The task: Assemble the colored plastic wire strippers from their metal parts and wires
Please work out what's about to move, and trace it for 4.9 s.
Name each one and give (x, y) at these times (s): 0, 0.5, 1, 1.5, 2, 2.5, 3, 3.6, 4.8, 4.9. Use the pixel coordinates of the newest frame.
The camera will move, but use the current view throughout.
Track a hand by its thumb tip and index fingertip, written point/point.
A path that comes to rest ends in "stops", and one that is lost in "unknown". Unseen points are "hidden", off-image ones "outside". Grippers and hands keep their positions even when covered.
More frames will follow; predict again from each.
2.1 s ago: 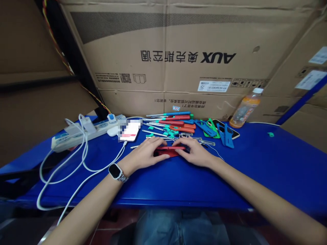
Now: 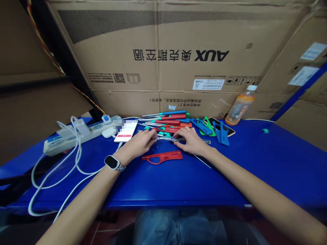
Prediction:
metal tube mechanism with wires: (165, 139) (164, 138) (162, 142) (160, 147) (166, 150) (165, 150) (167, 148) (170, 153) (169, 151) (167, 151)
left hand: (155, 140)/(156, 141) (156, 137)/(160, 135) (153, 143)/(152, 145) (149, 151)/(150, 152) (160, 159)/(164, 160) (160, 161)/(159, 166) (163, 165)/(164, 166) (163, 165)/(164, 165) (161, 160)/(167, 153) (156, 159)/(162, 147)
right hand: (174, 143)/(173, 139) (173, 145)/(171, 141) (172, 148)/(170, 144) (167, 155)/(167, 155) (166, 159)/(164, 159) (171, 156)/(165, 158) (170, 150)/(165, 147) (173, 156)/(171, 155) (173, 153)/(170, 152) (174, 153)/(171, 151)

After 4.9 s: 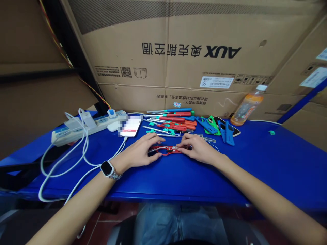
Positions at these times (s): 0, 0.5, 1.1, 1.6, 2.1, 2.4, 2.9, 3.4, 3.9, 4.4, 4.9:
metal tube mechanism with wires: (169, 148) (161, 148) (157, 148) (159, 148) (161, 147) (164, 146) (164, 147) (165, 147) (168, 147) stops
left hand: (161, 154)/(166, 143) (156, 149)/(159, 147) (155, 148)/(160, 149) (158, 148)/(159, 150) (159, 146)/(159, 149) (160, 147)/(161, 149) (158, 147)/(160, 149) (159, 147)/(160, 149) (164, 146)/(165, 147) (164, 147)/(165, 150) (165, 147)/(165, 150)
right hand: (178, 149)/(176, 148) (172, 148)/(170, 145) (164, 148)/(162, 150) (164, 148)/(162, 150) (167, 147)/(166, 150) (170, 147)/(167, 149) (169, 147)/(167, 149) (171, 146)/(169, 148) stops

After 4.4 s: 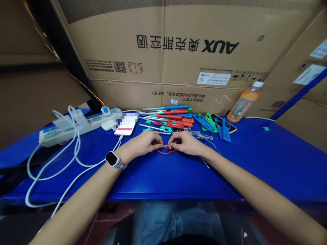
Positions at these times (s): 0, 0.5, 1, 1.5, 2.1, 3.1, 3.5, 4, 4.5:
green plastic trigger: hidden hidden hidden hidden hidden (169, 133) (167, 138) (164, 146) (164, 147)
left hand: (162, 146)/(162, 148) (162, 145)/(162, 148) (162, 145)/(162, 148) (162, 144)/(162, 147) (162, 140)/(161, 143) (166, 136)/(167, 134) (165, 138)/(166, 138) (161, 145)/(164, 146) (161, 145)/(163, 148)
right hand: (169, 145)/(168, 147) (171, 146)/(168, 147) (171, 145)/(168, 148) (170, 145)/(168, 147) (169, 131)/(172, 131) (170, 133)/(173, 141) (167, 137)/(168, 138) (174, 146)/(173, 146) (172, 146)/(173, 146)

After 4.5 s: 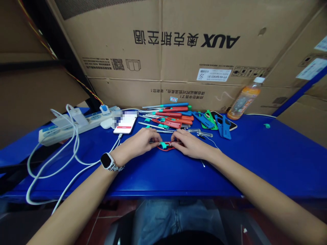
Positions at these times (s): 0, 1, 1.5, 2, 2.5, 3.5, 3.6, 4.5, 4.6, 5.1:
red plastic casing half (base): (168, 148) (168, 147) (166, 148) (166, 148) (166, 148) (175, 145) (175, 145) (172, 143) stops
metal tube mechanism with wires: (167, 144) (163, 143) (161, 144) (164, 143) (164, 143) (167, 142) (167, 142) (160, 138) (158, 139) (153, 142)
green plastic trigger: (163, 145) (167, 145) (169, 144) (170, 145) (170, 145) (171, 144) (170, 144) (166, 141) stops
left hand: (161, 143)/(162, 146) (162, 144)/(163, 146) (163, 147)/(163, 145) (162, 148)/(161, 151) (162, 148)/(162, 151) (169, 148)/(169, 144) (171, 148)/(172, 141) (162, 147)/(163, 136) (160, 146)/(161, 139) (150, 146)/(157, 139)
right hand: (171, 144)/(172, 144) (171, 144)/(173, 144) (167, 146)/(167, 145) (168, 145)/(168, 146) (167, 146)/(169, 147) (180, 143)/(178, 145) (179, 143)/(177, 145) stops

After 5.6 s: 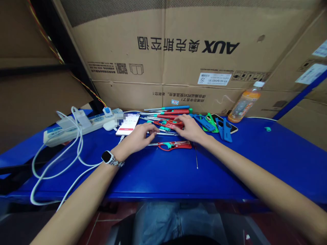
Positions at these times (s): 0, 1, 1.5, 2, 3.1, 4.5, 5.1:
red plastic casing half (base): (175, 146) (175, 146) (173, 147) (173, 147) (172, 146) (174, 130) (165, 139)
red plastic casing half (cover): (172, 125) (173, 138) (173, 144) (172, 145) (172, 144) (175, 128) (165, 137)
metal tube mechanism with wires: (156, 144) (156, 144) (155, 144) hidden hidden (147, 107) (154, 95)
green plastic trigger: (168, 145) (168, 145) (168, 145) (167, 145) (166, 145) (168, 127) (161, 128)
left hand: (156, 133)/(160, 135) (160, 138)/(161, 136) (158, 145)/(157, 144) (158, 146)/(157, 146) (155, 146)/(155, 147) (154, 125)/(157, 114) (162, 111)/(164, 115)
right hand: (175, 127)/(174, 123) (178, 136)/(178, 133) (177, 148)/(175, 142) (176, 148)/(174, 142) (174, 149)/(174, 143) (176, 132)/(183, 140) (165, 138)/(169, 148)

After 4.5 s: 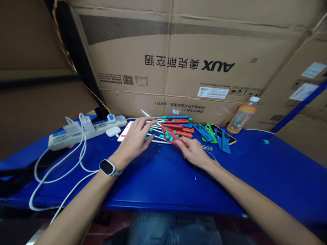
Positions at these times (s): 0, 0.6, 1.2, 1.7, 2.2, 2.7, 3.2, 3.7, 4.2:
red plastic casing half (base): (174, 139) (165, 147) (145, 137) (152, 139) (153, 142) (122, 155) (123, 153) (125, 156) (126, 155)
red plastic casing half (cover): (174, 137) (165, 145) (145, 136) (152, 138) (153, 141) (122, 154) (123, 152) (125, 155) (125, 154)
metal tube mechanism with wires: (149, 116) (156, 106) (165, 127) (173, 131) (173, 134) (172, 134) (174, 134) (177, 137) (176, 137)
green plastic trigger: (168, 135) (162, 137) hidden hidden hidden hidden hidden hidden hidden
green plastic collar ring: hidden hidden hidden (181, 131) (185, 129) (183, 130) (187, 130) (188, 133) hidden
left hand: (155, 133)/(159, 123) (163, 121)/(164, 124) (156, 135)/(151, 143) (161, 139)/(157, 145) (163, 140)/(160, 146) (162, 141)/(159, 146) (163, 142)/(161, 144) (166, 144)/(162, 149) (165, 143)/(162, 145)
right hand: (176, 141)/(182, 149) (165, 147)/(169, 156) (169, 137)/(168, 137) (181, 128)/(178, 124) (184, 127)/(186, 127) (184, 128)/(187, 130) (187, 123)/(190, 131) (189, 123)/(192, 137) (186, 123)/(190, 137)

